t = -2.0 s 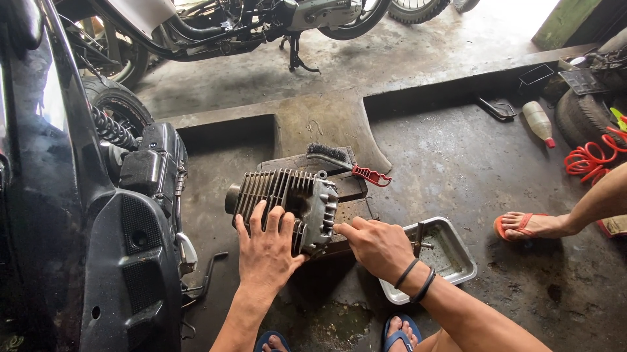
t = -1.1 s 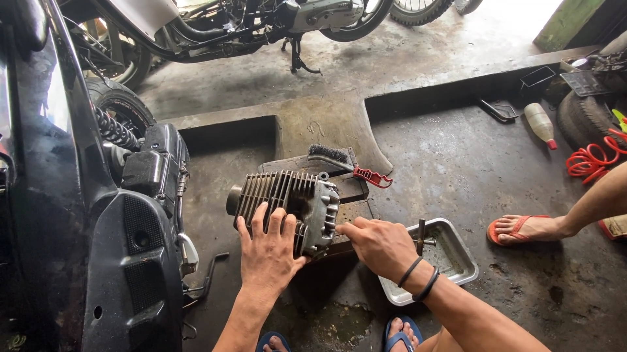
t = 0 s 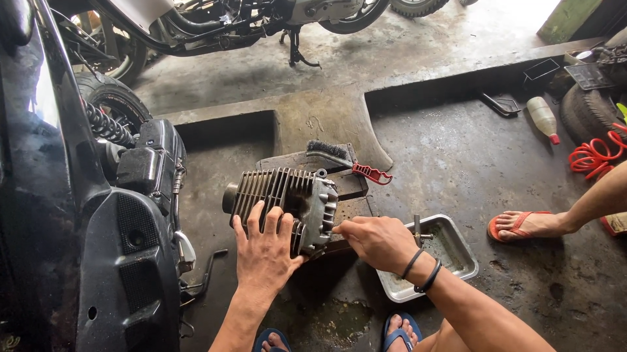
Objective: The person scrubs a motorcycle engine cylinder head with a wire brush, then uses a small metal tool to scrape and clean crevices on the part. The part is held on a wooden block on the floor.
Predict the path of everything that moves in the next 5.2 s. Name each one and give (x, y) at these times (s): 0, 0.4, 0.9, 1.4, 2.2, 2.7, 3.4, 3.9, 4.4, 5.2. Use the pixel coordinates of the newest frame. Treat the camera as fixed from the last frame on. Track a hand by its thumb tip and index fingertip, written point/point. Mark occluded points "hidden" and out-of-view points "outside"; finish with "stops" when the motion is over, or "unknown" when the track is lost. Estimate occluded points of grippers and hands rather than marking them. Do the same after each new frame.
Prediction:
left hand: (303, 260)/(287, 218) (287, 250)/(289, 219) (287, 239)/(288, 228) (293, 241)/(288, 231) (316, 254)/(288, 229) stops
right hand: (345, 236)/(339, 233) (346, 239)/(340, 234) (346, 241)/(341, 236) (345, 245)/(343, 245) (344, 243)/(344, 242) (344, 246)/(344, 245) (344, 245)/(344, 245) (346, 242)/(345, 240) (344, 243)/(343, 242) (342, 247)/(342, 247)

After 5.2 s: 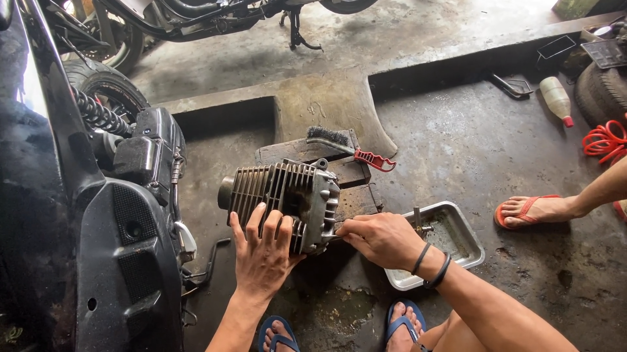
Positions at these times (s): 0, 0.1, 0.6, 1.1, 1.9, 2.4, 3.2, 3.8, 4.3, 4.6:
right hand: (343, 236)/(344, 237) (346, 234)/(346, 233) (355, 229)/(343, 221) (353, 230)/(343, 226) (351, 231)/(348, 233) (355, 230)/(346, 227) (348, 231)/(341, 227) (347, 235)/(341, 231) stops

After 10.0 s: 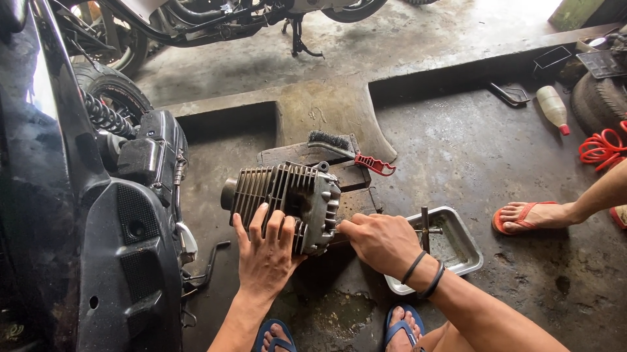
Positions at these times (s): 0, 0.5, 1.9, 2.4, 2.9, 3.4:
metal T-handle tool: (425, 230) (424, 233) (421, 242) (421, 241) (419, 236) (419, 232)
left hand: (318, 243)/(289, 219) (317, 244)/(289, 219) (316, 246)/(289, 218) (315, 244)/(289, 216) (316, 240)/(289, 216) (300, 240)/(288, 215)

